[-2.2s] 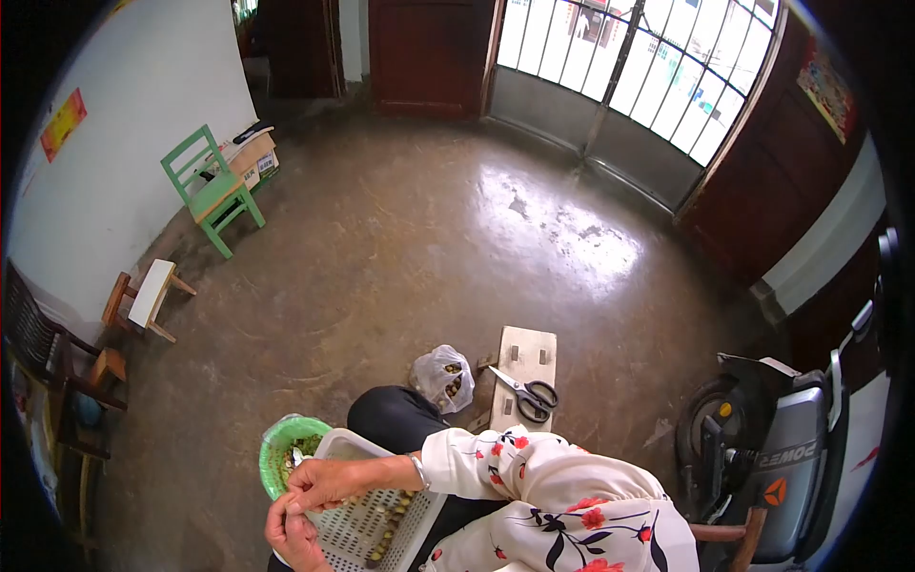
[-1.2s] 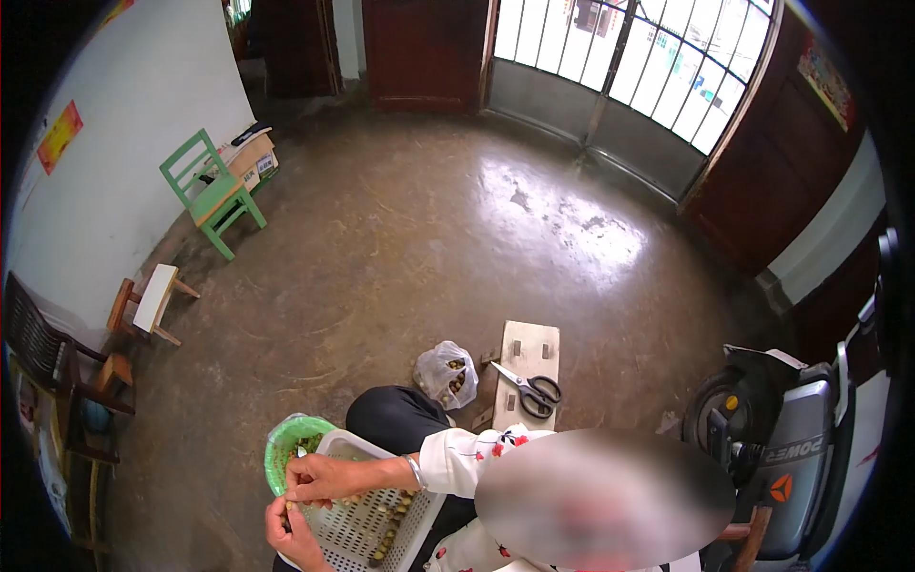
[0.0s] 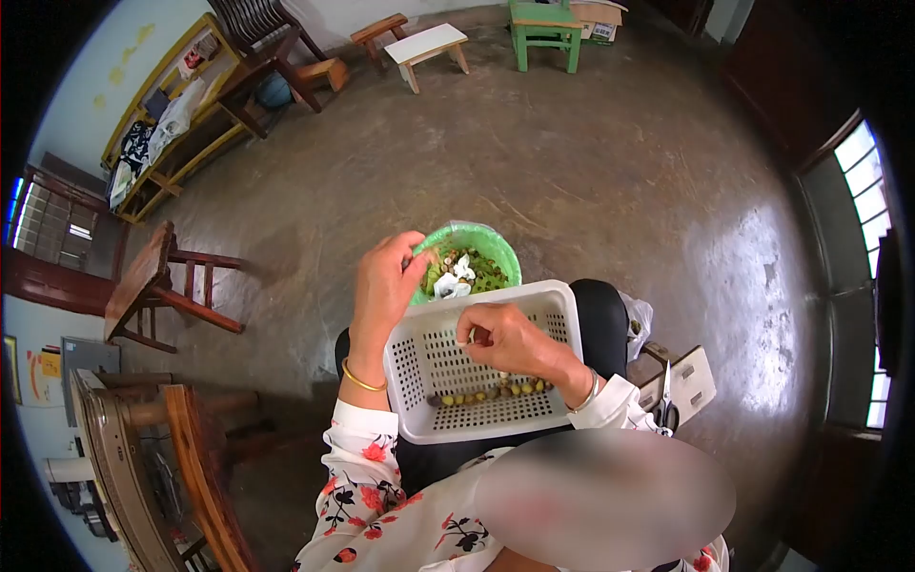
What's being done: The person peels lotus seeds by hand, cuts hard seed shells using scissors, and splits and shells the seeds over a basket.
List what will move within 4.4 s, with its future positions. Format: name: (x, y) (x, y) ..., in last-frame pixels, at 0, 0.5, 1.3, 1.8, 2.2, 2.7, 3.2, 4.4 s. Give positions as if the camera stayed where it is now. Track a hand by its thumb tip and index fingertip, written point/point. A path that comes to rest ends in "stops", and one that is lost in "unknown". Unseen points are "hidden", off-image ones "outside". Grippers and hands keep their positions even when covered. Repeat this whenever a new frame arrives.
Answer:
brownish lotus seed: hidden (418, 296) (463, 299) (456, 296) (464, 297) hidden hidden (480, 288)
left hand: (422, 251)/(418, 241) (406, 272)/(435, 268) (438, 285)/(452, 283) (461, 303)/(459, 287) (473, 308)/(454, 292) (467, 306)/(472, 290) (470, 314)/(474, 295) (437, 281)/(435, 260)
right hand: (470, 345)/(467, 337) (471, 316)/(473, 305) (468, 306)/(449, 291) (473, 300)/(464, 290) (480, 292)/(468, 296) (478, 298)/(470, 305) (474, 304)/(476, 316) (493, 280)/(472, 273)

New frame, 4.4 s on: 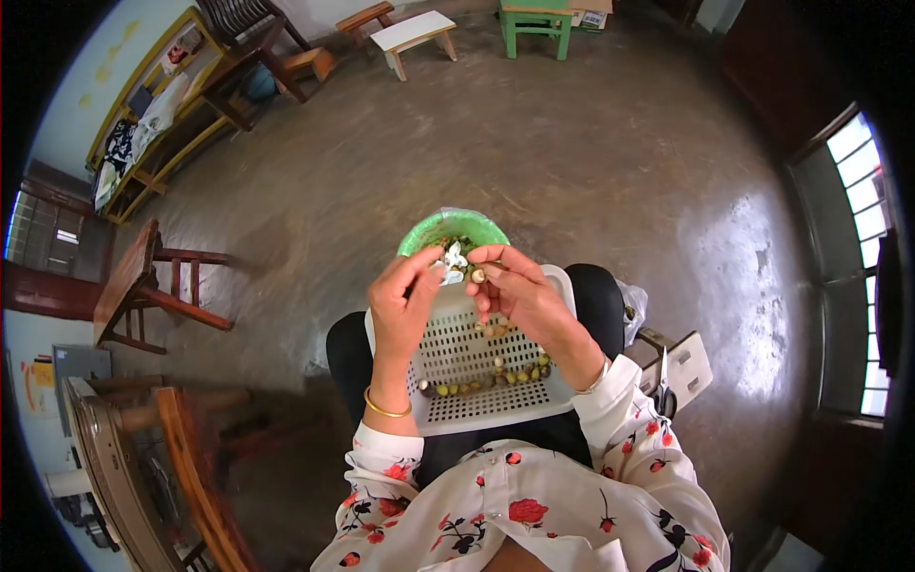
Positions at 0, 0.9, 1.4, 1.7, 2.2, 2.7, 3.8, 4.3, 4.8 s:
left hand: (432, 269)/(430, 246) (468, 294)/(467, 275) (458, 289)/(460, 273) (465, 286)/(467, 271) (464, 280)/(462, 267) (456, 277)/(452, 269) (471, 288)/(473, 262) (471, 298)/(478, 273) (460, 284)/(458, 265)
right hand: (492, 266)/(468, 259) (471, 290)/(477, 275) (469, 290)/(472, 276) (478, 279)/(483, 275) (473, 275)/(475, 272) (469, 284)/(469, 279) (479, 275)/(480, 262) (474, 286)/(476, 274) (478, 273)/(467, 265)

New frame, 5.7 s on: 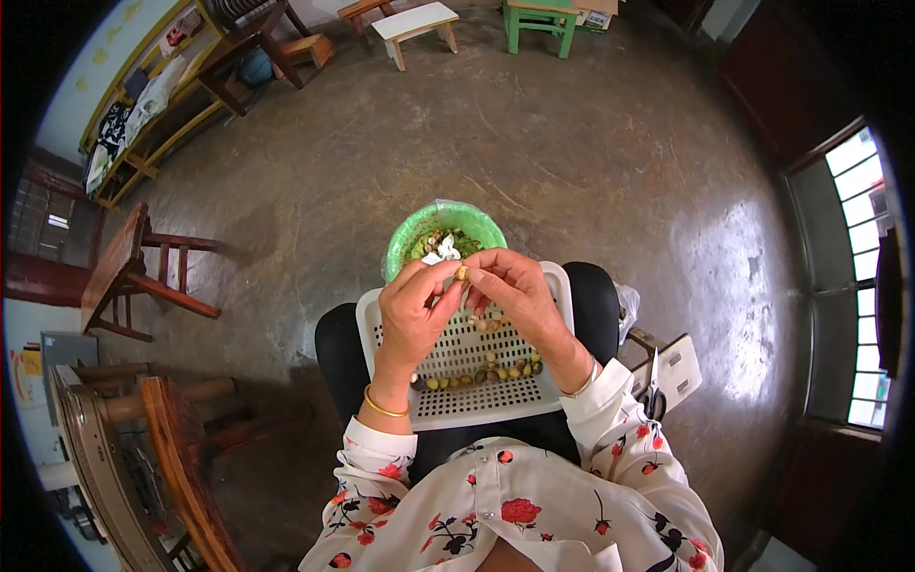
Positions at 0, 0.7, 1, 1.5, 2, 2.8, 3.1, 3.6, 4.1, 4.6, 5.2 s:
brownish lotus seed: (462, 273) (466, 282) (469, 279) (478, 324) (488, 316) (482, 321) (481, 317) (486, 319) (489, 320) (495, 323) hidden
left hand: (458, 284)/(456, 261) (457, 292)/(465, 272) (460, 289)/(468, 272) (471, 333)/(477, 321) (481, 325)/(486, 315) (467, 323)/(472, 315) (468, 318)/(473, 305) (480, 327)/(481, 314) (485, 327)/(483, 322) (489, 330)/(489, 325) (452, 277)/(449, 272)
right hand: (475, 270)/(466, 273) (474, 281)/(468, 278) (477, 278)/(470, 277) (483, 326)/(481, 328) (497, 322)/(492, 317) (504, 320)/(490, 317) (499, 318)/(488, 315) (496, 318)/(489, 318) (500, 318)/(492, 319) (502, 316)/(496, 320) (506, 309)/(497, 307)

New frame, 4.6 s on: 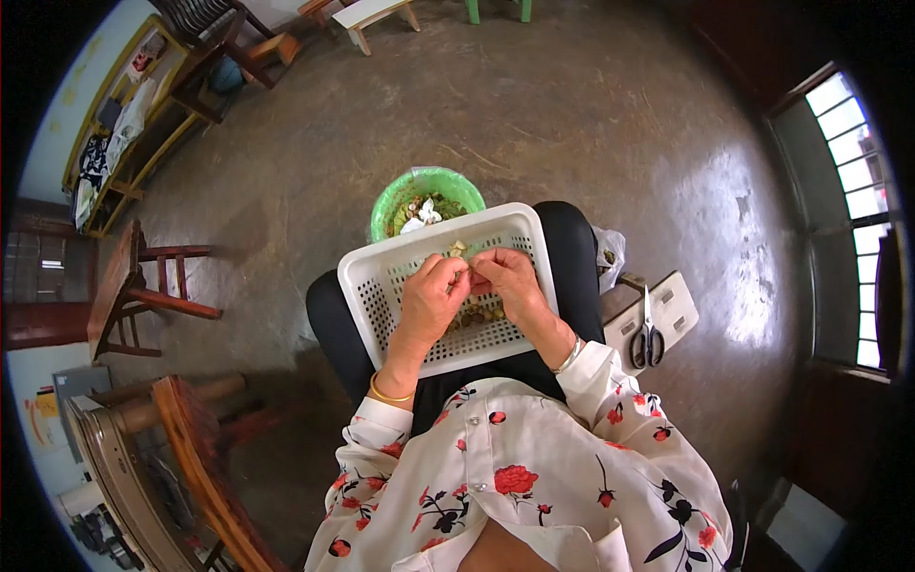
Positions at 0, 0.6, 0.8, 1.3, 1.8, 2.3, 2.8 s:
green-brown lotus seed: hidden hidden hidden (386, 227) (457, 257) (457, 259) (454, 265)
left hand: (465, 273)/(463, 267) (418, 223)/(415, 218) (393, 191)/(388, 189) (381, 211)/(398, 196) (443, 263)/(441, 234) (457, 274)/(455, 248) (448, 276)/(450, 259)
right hand: (476, 259)/(472, 264) (480, 251)/(471, 252) (481, 252)/(473, 252) (480, 248)/(474, 261) (470, 257)/(464, 271) (470, 255)/(458, 274) (460, 263)/(456, 279)

